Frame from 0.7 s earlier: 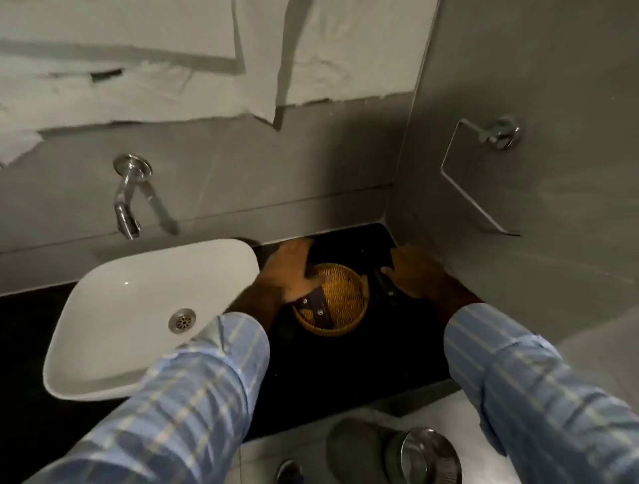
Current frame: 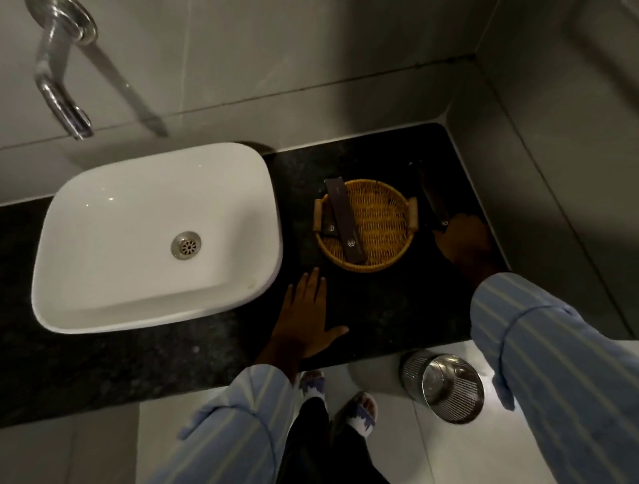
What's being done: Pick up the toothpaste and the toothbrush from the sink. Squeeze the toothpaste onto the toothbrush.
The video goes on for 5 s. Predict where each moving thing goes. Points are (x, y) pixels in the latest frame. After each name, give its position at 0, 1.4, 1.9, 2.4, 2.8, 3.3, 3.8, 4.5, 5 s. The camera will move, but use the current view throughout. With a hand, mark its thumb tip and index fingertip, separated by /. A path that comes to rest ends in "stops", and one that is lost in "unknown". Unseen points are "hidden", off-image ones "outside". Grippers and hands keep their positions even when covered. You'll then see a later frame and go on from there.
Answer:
long dark brown cardboard box: (434, 200) outside hidden outside outside outside hidden outside hidden
right hand: (436, 232)/(453, 231) outside outside outside outside outside unknown

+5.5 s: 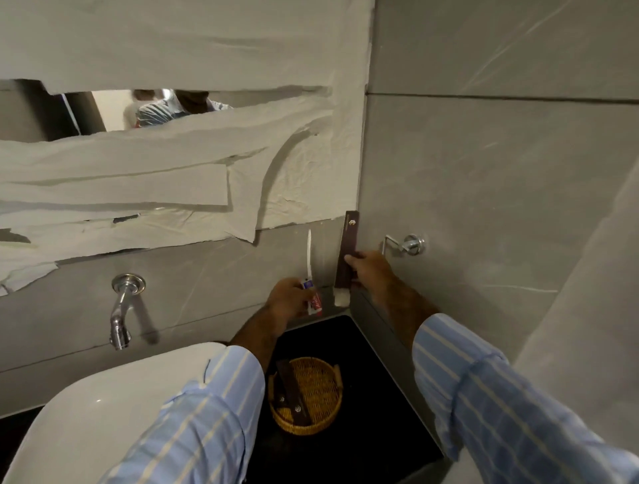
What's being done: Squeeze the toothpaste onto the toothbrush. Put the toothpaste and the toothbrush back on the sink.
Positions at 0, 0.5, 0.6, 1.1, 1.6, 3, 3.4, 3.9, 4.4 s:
long dark brown cardboard box: (347, 253) (385, 395) (397, 444) outside outside outside outside outside hidden
small red and blue toothpaste tube: (312, 297) (366, 415) (379, 453) outside outside (345, 401) (317, 363) (314, 359) (325, 354)
white toothbrush: (309, 267) (367, 379) (382, 414) outside outside (333, 395) (331, 362) (325, 365) (301, 363)
left hand: (315, 291)/(313, 294) (369, 413)/(368, 408) (381, 446)/(379, 441) outside outside (349, 402)/(346, 394) (321, 361)/(323, 356) (313, 355)/(314, 354) (297, 345)/(294, 350)
right hand: (347, 259)/(346, 261) (392, 407)/(390, 404) (402, 446)/(400, 441) outside outside (351, 396)/(346, 385) (332, 359)/(330, 355) (318, 360)/(322, 360) (324, 355)/(326, 357)

